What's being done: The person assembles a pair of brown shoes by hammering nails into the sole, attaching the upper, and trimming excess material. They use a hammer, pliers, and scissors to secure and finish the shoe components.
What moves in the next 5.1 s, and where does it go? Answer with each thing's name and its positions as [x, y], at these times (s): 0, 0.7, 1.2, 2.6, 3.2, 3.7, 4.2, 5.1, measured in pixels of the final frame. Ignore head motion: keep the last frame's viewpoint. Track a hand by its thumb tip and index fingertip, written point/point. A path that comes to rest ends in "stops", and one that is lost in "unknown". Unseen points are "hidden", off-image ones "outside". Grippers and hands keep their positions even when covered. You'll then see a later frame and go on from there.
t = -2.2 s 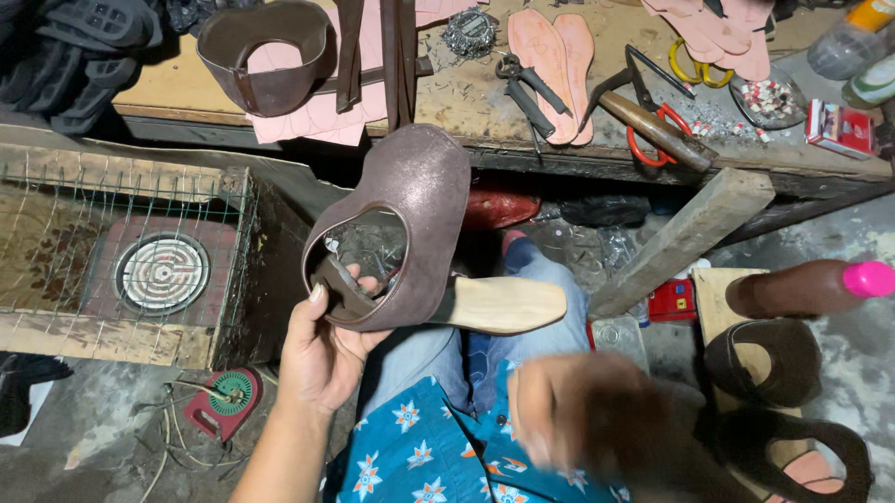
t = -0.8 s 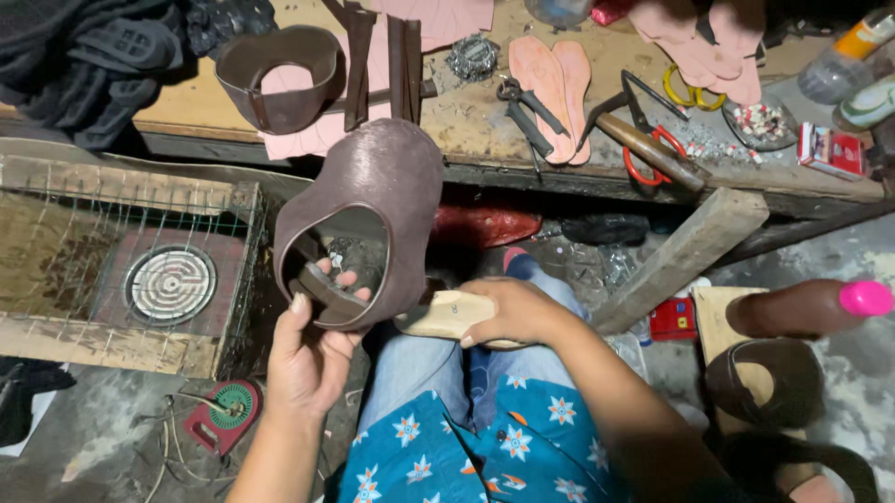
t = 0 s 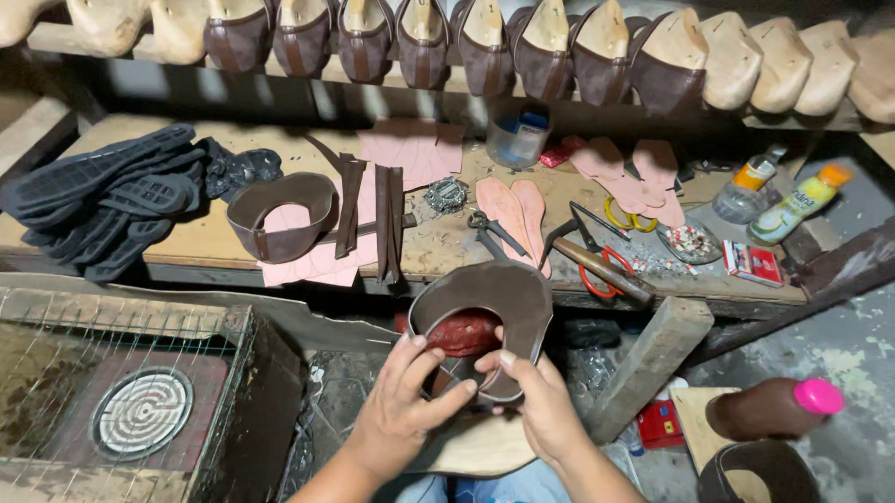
brown leather shoe upper: [487, 319] [564, 231] stops
brown leather shoe upper: [282, 217] [282, 205] [371, 263] [471, 389] [452, 396] [446, 388] [442, 381] [340, 359]
left hand: [457, 412]/[467, 384] [276, 244]/[279, 238] [318, 350]/[331, 333] [419, 453]/[391, 373] [373, 445]/[363, 369] [381, 455]/[352, 375] [377, 448]/[345, 371] [305, 433]/[341, 393]
right hand: [510, 355]/[498, 336] [604, 246]/[604, 243] [537, 376]/[528, 357] [487, 470]/[480, 401] [556, 380]/[540, 352] [559, 380]/[561, 364] [552, 381]/[552, 365] [445, 477]/[432, 483]

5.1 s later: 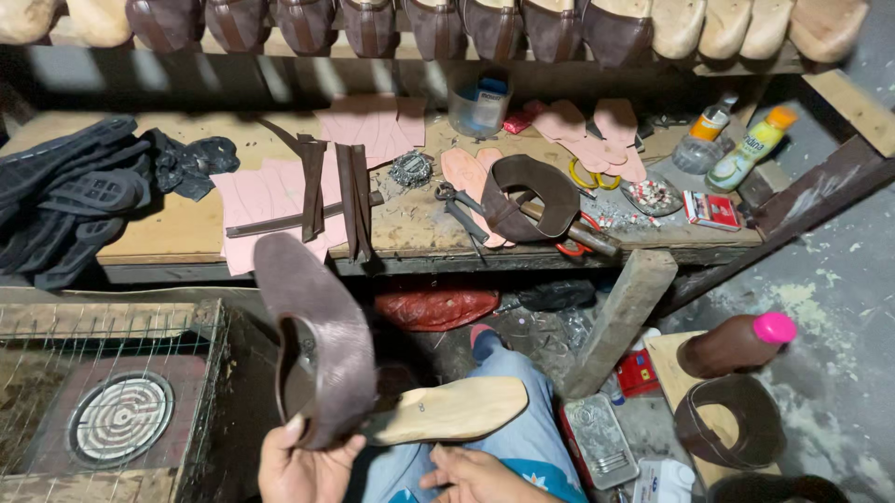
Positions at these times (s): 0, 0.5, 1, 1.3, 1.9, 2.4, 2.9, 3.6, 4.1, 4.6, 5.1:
brown leather shoe upper: [530, 198] [530, 198] [530, 198] [530, 198] [530, 198] [530, 198] [530, 198] [530, 198] [530, 198] [564, 171] [593, 156]
brown leather shoe upper: [319, 342] [426, 378] [300, 379] [415, 377] [327, 291] [280, 312] [319, 310] [280, 329] [209, 352] [225, 349] [285, 334]
wooden shoe last: [445, 409] [407, 404] [435, 376] [519, 367] [589, 156] [580, 134] [577, 136] [565, 119] stops
left hand: [293, 419]/[325, 377] [362, 418]/[373, 376] [293, 442]/[328, 410] [357, 443]/[391, 413] [284, 339]/[307, 316] [297, 323]/[322, 307] [298, 327]/[324, 313] [229, 370]/[262, 345] [177, 432]/[208, 404] [192, 426]/[222, 401] [253, 410]/[263, 382]
right hand: [438, 445]/[426, 452] [425, 422]/[418, 385] [414, 434]/[406, 394] [484, 430]/[475, 387] [575, 161]/[575, 155] [557, 129]/[574, 122] [562, 162]/[577, 156] [618, 500]/outside [496, 498]/[434, 452] [582, 189]/[582, 182] [626, 186]/[628, 182]

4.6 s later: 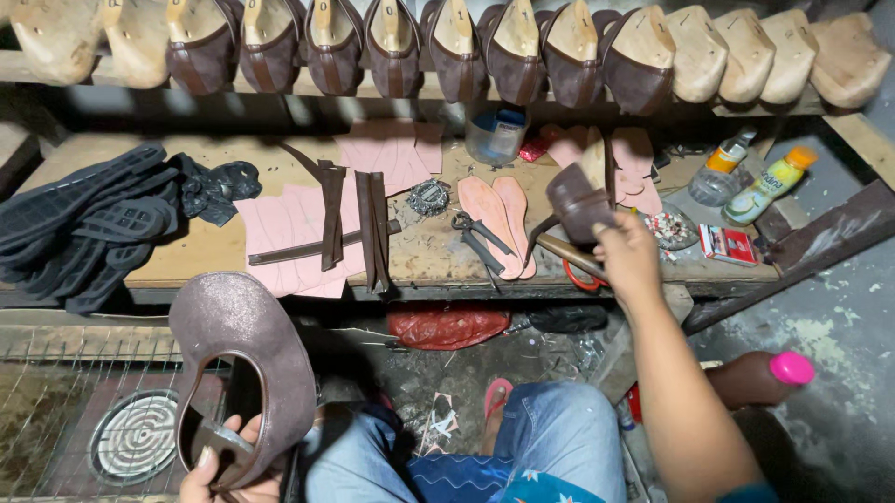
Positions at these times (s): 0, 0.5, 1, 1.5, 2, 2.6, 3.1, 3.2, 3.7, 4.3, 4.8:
brown leather shoe upper: [579, 204] [609, 193] [578, 254] [485, 366] [450, 419] [505, 295] [470, 304] [473, 304] [474, 313] [460, 316] [458, 322]
brown leather shoe upper: [242, 372] [300, 358] [333, 365] [378, 371] [365, 356] [347, 320] [365, 304] [365, 304] [371, 319] [366, 329] [363, 333]
left hand: [209, 449]/[238, 422] [268, 434]/[278, 405] [298, 438]/[308, 409] [345, 451]/[356, 390] [338, 445]/[340, 398] [312, 407]/[333, 364] [321, 385]/[360, 339] [319, 384]/[360, 339] [325, 393]/[371, 351] [329, 403]/[356, 370] [327, 408]/[361, 372]
right hand: [597, 222]/[597, 215] [642, 223]/[644, 219] [571, 338]/[585, 321] [546, 389]/[519, 438] [508, 452]/[481, 385] [556, 363]/[531, 325] [525, 344]/[490, 325] [526, 344]/[489, 327] [526, 351]/[491, 335] [521, 353]/[487, 336] [518, 358]/[481, 343]

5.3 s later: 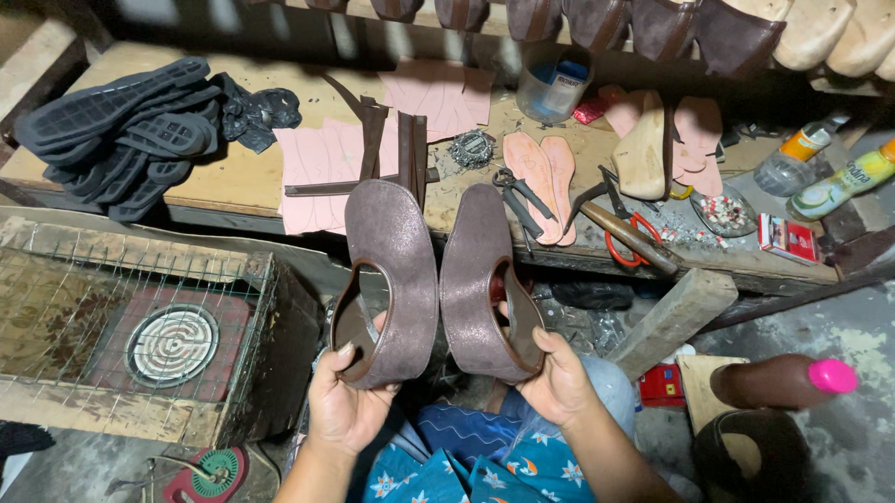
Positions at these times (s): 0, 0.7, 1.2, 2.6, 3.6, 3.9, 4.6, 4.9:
brown leather shoe upper: [484, 285] [482, 289] [483, 290] [496, 291] [503, 262] [525, 249] [551, 239] [554, 246]
brown leather shoe upper: [387, 282] [385, 286] [385, 286] [392, 291] [360, 287] [360, 291] stops
left hand: [346, 347]/[384, 317] [344, 350]/[383, 319] [343, 351]/[379, 320] [347, 364]/[384, 328] [326, 360]/[342, 322] [324, 360]/[341, 325] stops
right hand: [540, 328]/[505, 309] [535, 335]/[500, 313] [537, 336]/[504, 313] [569, 350]/[526, 311] [510, 346]/[568, 294] [514, 343]/[571, 299] [529, 334]/[578, 305] [529, 332]/[579, 306]

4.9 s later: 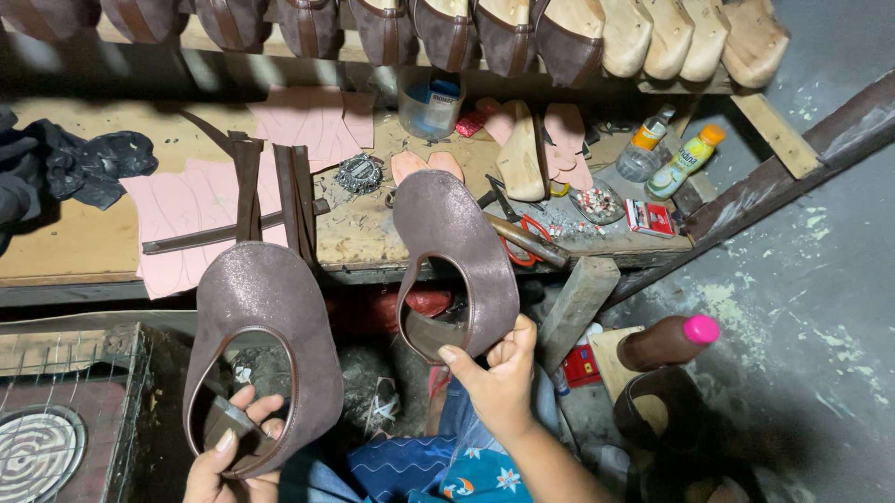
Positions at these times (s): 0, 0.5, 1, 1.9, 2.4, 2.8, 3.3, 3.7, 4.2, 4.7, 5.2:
brown leather shoe upper: [456, 261] [457, 260] [451, 261] [460, 205] stops
brown leather shoe upper: [263, 352] [271, 352] [275, 353] [265, 368] [272, 356] [286, 340] [317, 359] [341, 388] [356, 414] [399, 413] [18, 452]
wooden shoe last: [522, 156] [522, 156] [522, 156] [522, 156] [521, 141] [524, 151] [528, 259] [440, 426] [395, 434] [395, 434] [412, 433]
left hand: [223, 438]/[248, 394] [232, 436]/[253, 394] [234, 436]/[256, 392] [225, 434]/[248, 390] [230, 367]/[272, 357] [247, 351]/[269, 340] [261, 431]/[305, 386] [284, 470]/[320, 423] [294, 474]/[321, 423] [314, 447]/[305, 404] outside
right hand: [448, 352]/[490, 315] [472, 335]/[496, 308] [475, 334]/[490, 311] [514, 203]/[543, 189] [504, 195]/[561, 142] [519, 161]/[524, 163] [533, 314]/[508, 280] [399, 444]/[384, 429] [468, 407]/[464, 386] [480, 376]/[474, 374] [402, 369]/[399, 356]

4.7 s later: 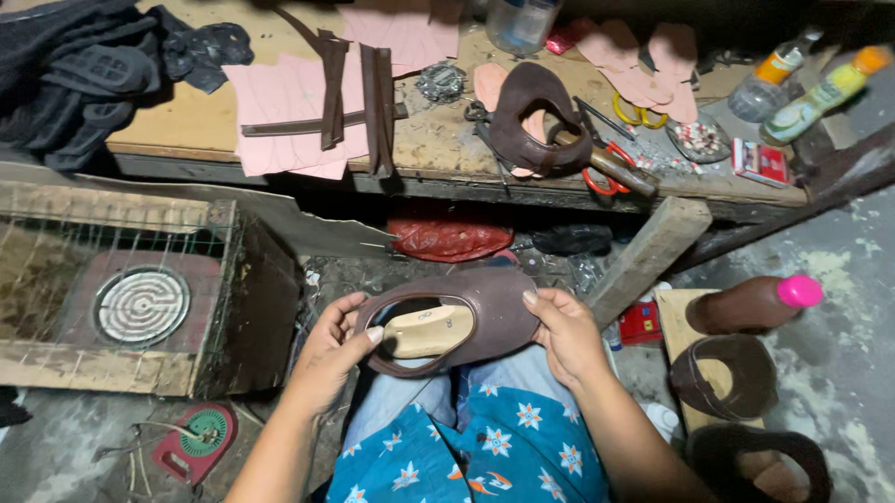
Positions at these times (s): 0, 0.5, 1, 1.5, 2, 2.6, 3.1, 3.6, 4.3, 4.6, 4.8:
brown leather shoe upper: [450, 319] [145, 285] [28, 441] [143, 328] [143, 325] [144, 325] [146, 317] [146, 314] [146, 314] [145, 316] [131, 409]
wooden shoe last: [441, 330] [462, 333] [463, 329] [459, 327] [458, 328] [455, 329] [457, 329] [456, 326] [453, 329] stops
left hand: [372, 331]/[367, 296] [78, 338]/[90, 325] outside [118, 381]/[113, 375] [110, 363]/[120, 364] [116, 364]/[118, 361] [115, 353]/[120, 345] [117, 357]/[128, 343] [115, 354]/[129, 339] [103, 353]/[120, 343] [60, 428]/[93, 418]
right hand: [532, 300]/[527, 298] [457, 283]/[455, 273] [464, 282]/[460, 277] [464, 288]/[460, 280] [461, 292]/[459, 284] [460, 291]/[458, 283] [463, 296]/[460, 287] [463, 295]/[459, 285] [459, 298]/[457, 289] [454, 297]/[453, 289] [450, 295]/[450, 286]

